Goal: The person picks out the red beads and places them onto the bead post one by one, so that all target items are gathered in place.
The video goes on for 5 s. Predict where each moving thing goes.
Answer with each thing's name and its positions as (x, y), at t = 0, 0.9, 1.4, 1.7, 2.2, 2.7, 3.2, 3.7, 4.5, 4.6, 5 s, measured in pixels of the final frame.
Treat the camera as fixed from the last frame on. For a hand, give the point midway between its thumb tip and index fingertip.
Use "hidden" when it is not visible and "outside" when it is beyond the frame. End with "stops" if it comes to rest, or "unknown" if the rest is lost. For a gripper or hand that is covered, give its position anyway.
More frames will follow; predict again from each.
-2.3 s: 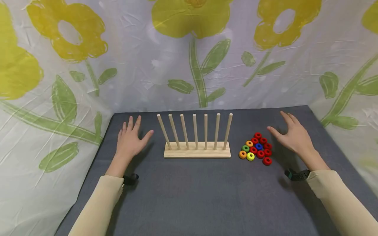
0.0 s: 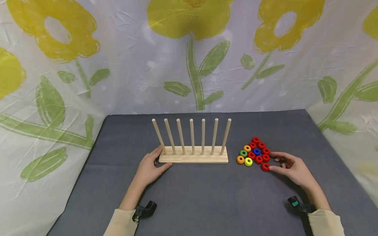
red ring bead: (265, 167) (264, 166) (265, 164) (266, 163) (268, 161) (268, 159) (267, 155) (262, 147) (251, 139) (250, 138) (247, 132)
right hand: (263, 160) (257, 165) (259, 164) (260, 163) (260, 161) (261, 160) (260, 155) (254, 146) (244, 140) (243, 139) (241, 132)

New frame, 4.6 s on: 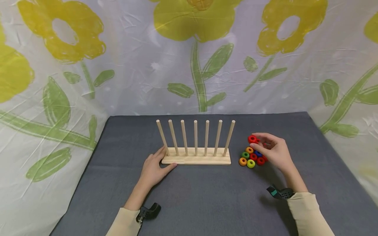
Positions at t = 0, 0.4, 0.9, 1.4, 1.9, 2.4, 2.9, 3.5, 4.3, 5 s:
red ring bead: (253, 139) (251, 133) (245, 126) (241, 121) (236, 118) (233, 121) (233, 122) (234, 122) (233, 123) (225, 154)
right hand: (246, 140) (244, 134) (239, 128) (236, 123) (231, 120) (228, 122) stops

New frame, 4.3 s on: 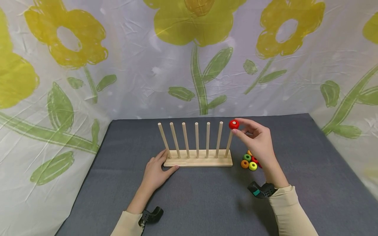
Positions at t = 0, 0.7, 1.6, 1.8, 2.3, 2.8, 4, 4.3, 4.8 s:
red ring bead: (234, 125) (226, 156) stops
right hand: (229, 126) (229, 126) (234, 127) (241, 128) (260, 134) (274, 147) (266, 154) stops

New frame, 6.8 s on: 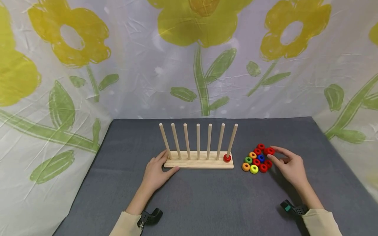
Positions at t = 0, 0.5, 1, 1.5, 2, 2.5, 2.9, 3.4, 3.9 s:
red ring bead: (270, 151) (261, 144) (252, 137) (248, 132) (248, 123) (249, 123) (242, 126) (238, 124) (236, 124)
right hand: (262, 151) (254, 144) (246, 138) (242, 132) (243, 124) (244, 125) (237, 127) (233, 126) (232, 125)

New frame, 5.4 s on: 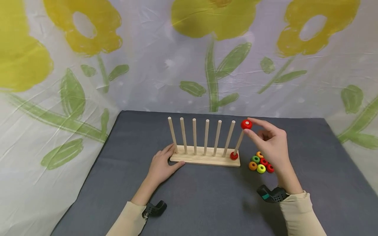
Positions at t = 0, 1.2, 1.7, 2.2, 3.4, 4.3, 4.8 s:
red ring bead: (246, 125) (234, 153) stops
right hand: (241, 126) (240, 126) (240, 128) (252, 133) (277, 153) (271, 154) (270, 156)

